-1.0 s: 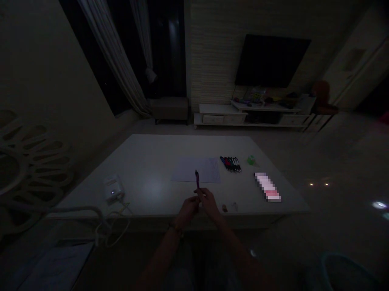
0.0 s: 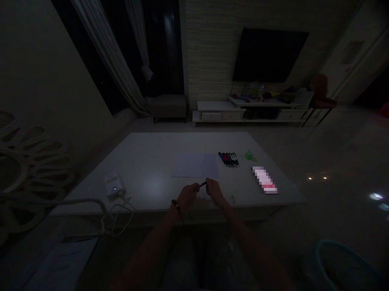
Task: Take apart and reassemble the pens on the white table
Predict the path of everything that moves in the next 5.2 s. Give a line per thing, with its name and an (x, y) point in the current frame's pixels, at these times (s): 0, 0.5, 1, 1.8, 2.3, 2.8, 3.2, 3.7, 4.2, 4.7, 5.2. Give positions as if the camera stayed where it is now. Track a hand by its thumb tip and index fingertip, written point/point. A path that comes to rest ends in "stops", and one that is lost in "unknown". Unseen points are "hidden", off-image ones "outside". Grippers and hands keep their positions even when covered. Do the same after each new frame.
purple pen: (201, 185) (199, 184) (198, 185) (197, 184) (194, 184) (190, 185) stops
black pen grip section: hidden hidden hidden hidden (208, 181) (218, 179) (208, 180) stops
left hand: (199, 187)/(200, 191) (194, 188)/(195, 188) (194, 188)/(195, 188) (193, 187)/(194, 187) (194, 188)/(196, 184) (193, 188)/(196, 186) (193, 188)/(196, 186) (193, 189)/(196, 187) (195, 190)/(198, 189) (197, 189)/(198, 188) (183, 207)/(185, 198)

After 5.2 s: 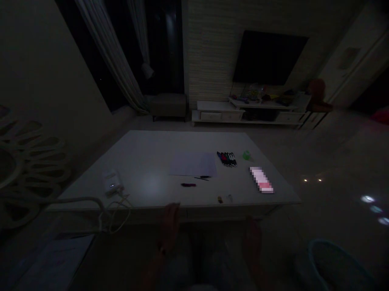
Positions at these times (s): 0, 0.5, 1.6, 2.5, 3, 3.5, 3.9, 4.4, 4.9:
left hand: (181, 204)/(183, 195) (189, 224)/(193, 217) (188, 185)/(191, 184) (193, 187)/(194, 186) (193, 188)/(195, 185) (190, 187)/(193, 185) (191, 184)/(191, 184) (190, 186)/(193, 185) (191, 187)/(193, 185)
right hand: (240, 219)/(241, 209) (210, 243)/(206, 237) (206, 182)/(205, 182) (202, 183)/(201, 184) (203, 183)/(201, 184) (208, 179)/(207, 180) (204, 179)/(204, 178) (206, 180)/(204, 179) (203, 181)/(201, 181)

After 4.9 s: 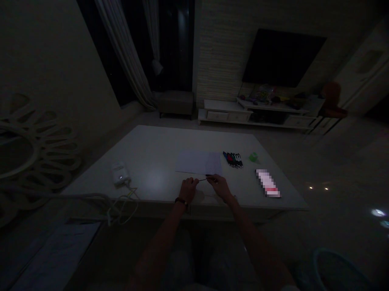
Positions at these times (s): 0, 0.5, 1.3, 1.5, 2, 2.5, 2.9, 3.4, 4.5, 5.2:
purple pen: (193, 181) (195, 182) (196, 183) (195, 183) (194, 182) (195, 182) (194, 182) (195, 182) (202, 182) (202, 183)
right hand: (208, 179)/(206, 179) (208, 180)/(207, 180) (204, 184)/(201, 180) (203, 184)/(202, 179) (212, 176)/(211, 175) (215, 180)/(213, 179) (214, 181)/(212, 180) (212, 181)/(210, 180) (205, 179)/(207, 187) (205, 180)/(208, 187)

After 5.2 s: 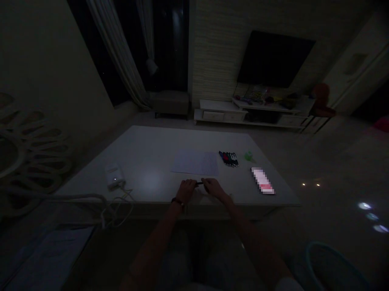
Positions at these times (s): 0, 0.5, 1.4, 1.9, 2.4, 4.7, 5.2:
purple pen: (199, 183) (199, 183) (200, 182) (209, 189) (229, 178) hidden (223, 156)
left hand: (197, 186)/(196, 185) (197, 186)/(196, 186) (196, 184)/(196, 184) (204, 193)/(211, 198) (188, 183)/(188, 175) stops
right hand: (201, 180)/(204, 187) (202, 180)/(205, 188) (206, 184)/(204, 186) (215, 193)/(215, 189) (243, 168)/(239, 178) unknown

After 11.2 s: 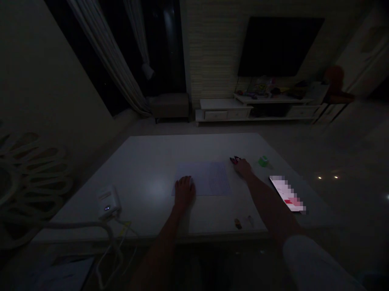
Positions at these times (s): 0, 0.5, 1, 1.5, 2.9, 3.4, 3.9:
bunch of pens: hidden (183, 177) (149, 177) (149, 176) (148, 181) stops
white sheet of paper: (201, 179) (201, 179) (201, 179) (203, 169) (208, 176) (207, 169) (205, 167)
left hand: (192, 184)/(192, 177) (190, 175)/(194, 176) (155, 181)/(149, 177) (159, 174)/(148, 168) (156, 186)/(151, 186) stops

